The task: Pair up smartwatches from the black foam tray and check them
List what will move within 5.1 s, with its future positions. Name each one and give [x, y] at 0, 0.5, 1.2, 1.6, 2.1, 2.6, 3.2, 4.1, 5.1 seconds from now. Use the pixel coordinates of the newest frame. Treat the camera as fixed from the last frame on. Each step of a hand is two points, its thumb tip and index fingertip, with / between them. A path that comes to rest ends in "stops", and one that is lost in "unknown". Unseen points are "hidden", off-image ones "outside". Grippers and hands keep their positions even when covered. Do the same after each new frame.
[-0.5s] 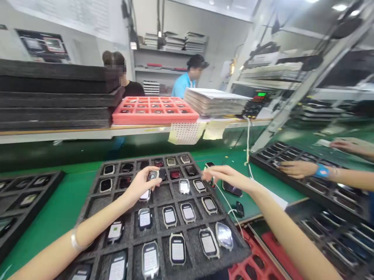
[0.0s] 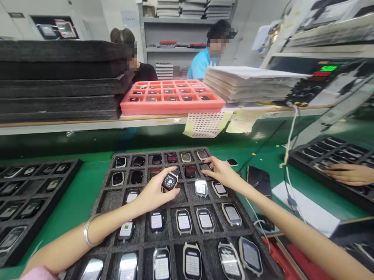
silver smartwatch: [170, 182] [166, 167] [164, 174] [164, 174] [163, 176] [163, 176] [162, 174] [167, 172] [164, 176]
black smartwatch: [206, 169] [185, 159] [184, 170] [183, 172] [183, 174] [184, 172] [186, 173] [186, 170] [185, 177]
left hand: [178, 189]/[177, 168] [175, 168]/[172, 156] [171, 177]/[173, 165] [172, 177]/[174, 166] [170, 180]/[174, 169] [169, 179]/[174, 169] [168, 177]/[171, 164] [169, 173]/[173, 162] [170, 180]/[175, 168]
right hand: [203, 170]/[204, 164] [185, 153]/[179, 151] [187, 165]/[176, 157] [186, 168]/[175, 160] [185, 170]/[173, 162] [186, 168]/[175, 161] [188, 168]/[176, 160] [185, 166]/[179, 160] [184, 176]/[175, 168]

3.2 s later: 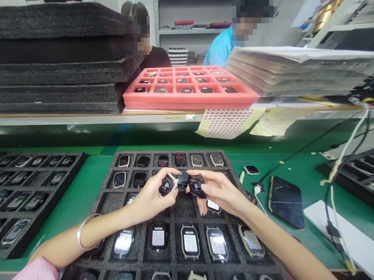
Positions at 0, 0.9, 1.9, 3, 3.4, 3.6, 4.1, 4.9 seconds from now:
silver smartwatch: [167, 185] [174, 183] [170, 187] [169, 186] [168, 184] [167, 185] [170, 182] [174, 183]
right hand: [202, 186]/[186, 170] [197, 179]/[189, 168] [195, 192]/[184, 178] [195, 190]/[184, 175] [195, 190]/[184, 174] [196, 192]/[184, 176] [195, 184]/[183, 170] [195, 180]/[186, 167]

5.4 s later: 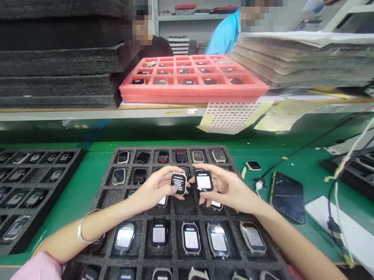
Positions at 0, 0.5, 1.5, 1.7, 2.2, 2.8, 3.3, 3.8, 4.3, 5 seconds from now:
silver smartwatch: [178, 184] [181, 189] [172, 180] [168, 175] [170, 183] [169, 184] [169, 185] [168, 184] [171, 178] [174, 181]
black smartwatch: [203, 181] [227, 174] hidden hidden hidden hidden hidden hidden hidden hidden
black smartwatch: hidden [202, 176] [202, 168] [194, 170] [195, 178] [195, 184] [196, 181] [197, 181] [196, 179] [200, 178]
left hand: [182, 187]/[185, 172] [189, 189]/[189, 181] [184, 184]/[180, 166] [181, 180]/[177, 163] [180, 189]/[182, 173] [176, 191]/[183, 176] [177, 191]/[183, 174] [176, 189]/[182, 174] [178, 186]/[179, 164] [176, 183]/[182, 168]
right hand: [203, 193]/[194, 165] [222, 180]/[218, 162] [196, 169]/[190, 155] [198, 171]/[187, 153] [199, 180]/[187, 163] [197, 186]/[183, 167] [199, 184]/[186, 165] [198, 183]/[186, 166] [200, 176]/[188, 164] [199, 173]/[190, 160]

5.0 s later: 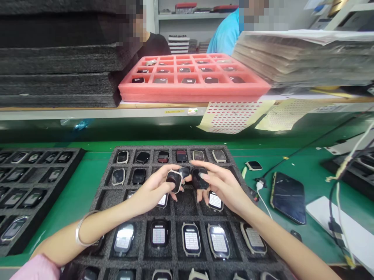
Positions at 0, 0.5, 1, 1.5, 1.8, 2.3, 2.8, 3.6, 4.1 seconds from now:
silver smartwatch: [174, 182] [170, 184] [169, 186] [170, 189] [169, 187] [169, 185] [167, 185] [175, 181] [175, 181]
black smartwatch: [200, 178] [197, 182] [197, 184] [198, 187] [198, 187] [198, 186] [199, 185] stops
left hand: [176, 184]/[182, 168] [178, 190]/[181, 177] [177, 192]/[182, 178] [177, 196]/[182, 181] [175, 195]/[181, 182] [175, 193]/[180, 180] [173, 191]/[179, 178] [176, 182]/[181, 168] [177, 183]/[183, 170]
right hand: [199, 174]/[190, 161] [197, 184]/[187, 170] [198, 187]/[186, 168] [198, 192]/[186, 172] [198, 193]/[186, 173] [198, 190]/[185, 171] [199, 190]/[187, 170] [198, 179]/[188, 165] [196, 179]/[188, 166]

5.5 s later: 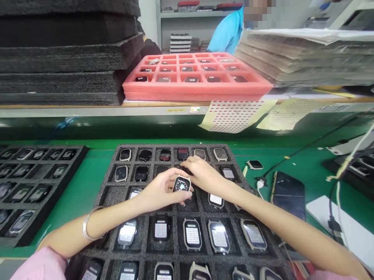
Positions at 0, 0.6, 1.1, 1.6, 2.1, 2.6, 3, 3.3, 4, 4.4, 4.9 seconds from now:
silver smartwatch: [182, 185] [166, 171] [166, 177] [166, 178] [164, 179] [166, 178] [164, 178] [168, 175] [172, 177] [168, 178] [167, 180]
black smartwatch: [186, 170] [185, 164] [189, 172] [190, 176] [190, 176] [189, 176] [191, 178] [188, 177] [193, 173] [189, 173] [189, 180]
left hand: [192, 195]/[190, 177] [174, 169]/[172, 157] [178, 183]/[178, 165] [172, 183]/[178, 166] [171, 183]/[177, 168] [174, 182]/[179, 166] [172, 182]/[177, 166] [176, 182]/[176, 160] [173, 178]/[180, 165] [177, 184]/[179, 170] [175, 186]/[180, 169]
right hand: [185, 170]/[182, 170] [189, 162]/[183, 150] [196, 174]/[183, 159] [195, 178]/[184, 165] [195, 179]/[183, 163] [194, 180]/[183, 164] [195, 182]/[182, 166] [193, 176]/[180, 163] [193, 172]/[185, 157] [192, 176]/[183, 162] [191, 184]/[180, 167]

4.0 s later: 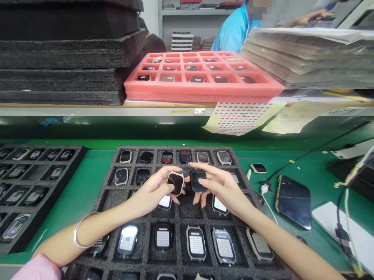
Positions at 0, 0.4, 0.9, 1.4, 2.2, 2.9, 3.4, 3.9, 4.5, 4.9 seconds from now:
black smartwatch: [198, 180] [195, 181] [195, 187] [195, 189] [194, 190] [195, 190] [194, 191] [195, 191] [198, 182] [198, 184]
left hand: [177, 185]/[183, 170] [180, 190]/[182, 175] [179, 193]/[183, 175] [179, 195]/[183, 179] [177, 194]/[183, 178] [175, 194]/[182, 180] [177, 193]/[184, 179] [176, 191]/[181, 178] [175, 180]/[183, 168] [176, 181]/[184, 169]
right hand: [198, 178]/[189, 161] [197, 183]/[187, 168] [195, 192]/[184, 172] [195, 195]/[183, 175] [194, 194]/[183, 174] [193, 192]/[182, 176] [192, 195]/[182, 177] [194, 194]/[185, 178] [196, 181]/[189, 167] [196, 183]/[187, 166]

